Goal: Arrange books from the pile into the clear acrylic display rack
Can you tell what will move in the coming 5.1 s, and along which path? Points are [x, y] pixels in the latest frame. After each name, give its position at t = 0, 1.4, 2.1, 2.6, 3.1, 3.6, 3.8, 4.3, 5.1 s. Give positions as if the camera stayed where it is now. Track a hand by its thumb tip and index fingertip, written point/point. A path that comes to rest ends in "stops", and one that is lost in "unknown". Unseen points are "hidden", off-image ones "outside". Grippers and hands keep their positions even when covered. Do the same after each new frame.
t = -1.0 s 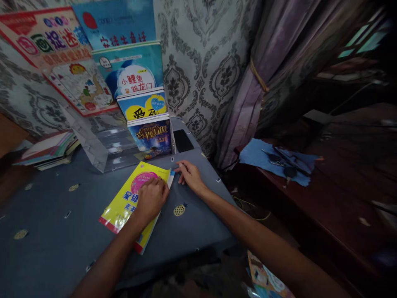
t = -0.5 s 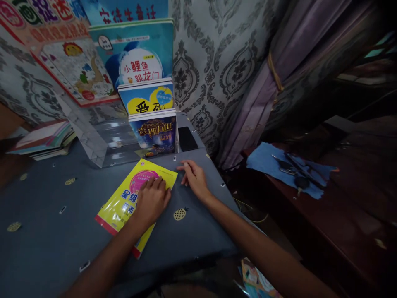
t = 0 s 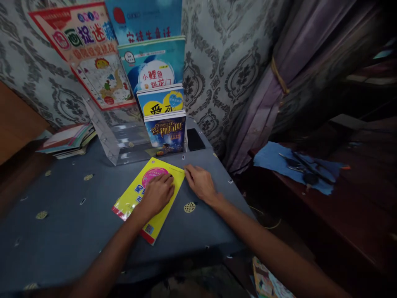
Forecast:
yellow math workbook: [150, 197] [159, 191] [157, 192] [158, 194] stops
left hand: [173, 185]/[175, 182] [171, 228]/[174, 211] [154, 193]/[158, 186] [143, 174]/[144, 169] [143, 175]/[145, 168] [143, 173]/[145, 168] [142, 173]/[145, 167] [148, 171]/[154, 167] [164, 162]/[174, 159]
right hand: [186, 171]/[183, 170] [173, 171]/[171, 164] [175, 175]/[171, 168] [153, 175]/[147, 168] [148, 174]/[143, 169] [160, 170]/[157, 169] [168, 168]/[165, 166] [172, 167]/[168, 164] [177, 171]/[170, 167]

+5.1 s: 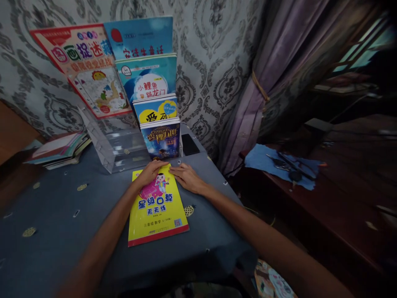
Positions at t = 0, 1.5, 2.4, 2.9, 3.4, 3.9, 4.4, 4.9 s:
left hand: [160, 167]/[170, 164] [163, 179]/[175, 174] [165, 185]/[178, 179] [165, 185]/[178, 179] [165, 187]/[178, 181] [165, 188]/[177, 183] [165, 190]/[178, 184] [165, 199]/[180, 192]
right hand: [174, 176]/[167, 172] [177, 169]/[165, 167] [180, 172]/[166, 169] [184, 176]/[168, 173] [182, 176]/[168, 173] [183, 178]/[168, 175] stops

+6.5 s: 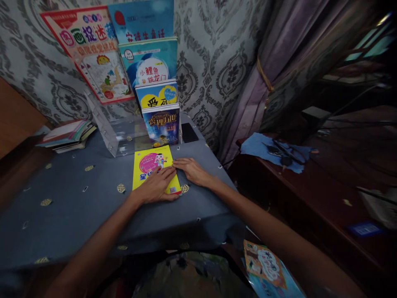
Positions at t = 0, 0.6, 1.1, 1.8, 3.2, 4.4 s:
left hand: [180, 196]/[178, 172] [178, 194]/[179, 177] [178, 194]/[180, 191] [170, 205]/[181, 195] [129, 217]/[141, 204] [130, 199]/[140, 193]
right hand: [185, 170]/[169, 166] [183, 169]/[169, 166] [185, 175]/[170, 173] [191, 195]/[175, 190] [182, 205]/[167, 198] [186, 208]/[174, 202]

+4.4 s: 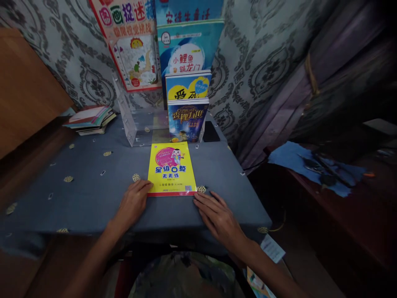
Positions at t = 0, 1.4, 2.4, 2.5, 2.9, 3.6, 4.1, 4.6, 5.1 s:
yellow math workbook: [171, 168] [172, 168] [171, 169] [171, 169] [170, 168] [181, 178] [176, 175] stops
left hand: [145, 190]/[154, 186] [179, 156]/[185, 157] [153, 158]/[152, 149] [152, 158]/[150, 150] [154, 160]/[153, 156] [158, 163]/[161, 164] [157, 168]/[163, 168] [178, 154]/[186, 151] [182, 163]/[192, 160]
right hand: [202, 210]/[190, 201] [203, 210]/[191, 202] [201, 209]/[191, 204] [201, 209]/[191, 204] [200, 206]/[191, 202] [202, 161]/[194, 158] [193, 167]/[191, 159] [193, 170]/[190, 160] [194, 167]/[193, 155]

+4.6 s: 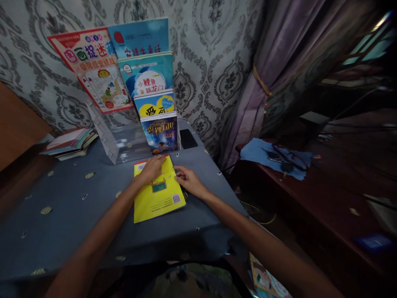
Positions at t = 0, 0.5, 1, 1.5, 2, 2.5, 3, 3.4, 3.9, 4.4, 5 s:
yellow math workbook: [158, 186] [156, 186] [157, 185] [156, 187] [152, 187] [151, 185] [153, 188] [152, 189] [151, 189] [145, 189] [145, 189]
left hand: [160, 165]/[168, 161] [164, 173]/[173, 168] [170, 203]/[179, 200] [164, 219]/[172, 205] [154, 216]/[157, 203] [147, 205]/[144, 209] [145, 208]/[146, 213] [145, 209]/[147, 214] [152, 219]/[165, 207] [102, 212]/[122, 199] [132, 212]/[145, 203]
right hand: [174, 178]/[171, 169] [174, 175]/[173, 164] [173, 177]/[172, 164] [172, 180]/[169, 173] [172, 186]/[166, 180] [168, 184]/[166, 182] [168, 180]/[166, 184] [168, 180]/[168, 185] [170, 180]/[170, 186] [174, 176]/[175, 181] [173, 176]/[176, 179]

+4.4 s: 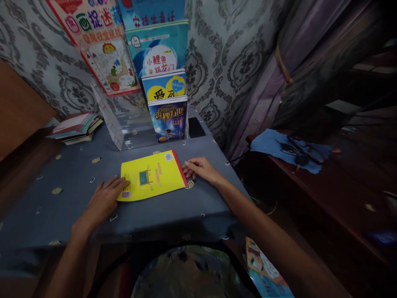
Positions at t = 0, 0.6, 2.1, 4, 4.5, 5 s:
yellow math workbook: [151, 175] [152, 176] [149, 179] [169, 169] [172, 173] [172, 175]
left hand: [110, 195]/[129, 184] [140, 197]/[152, 188] [135, 170]/[136, 162] [151, 166]/[148, 166] [149, 168]/[149, 166] [158, 162]/[157, 153]
right hand: [182, 164]/[182, 169] [181, 164]/[183, 167] [169, 184]/[171, 186] [177, 153]/[180, 148] [183, 158]/[183, 147] [158, 163]/[155, 157]

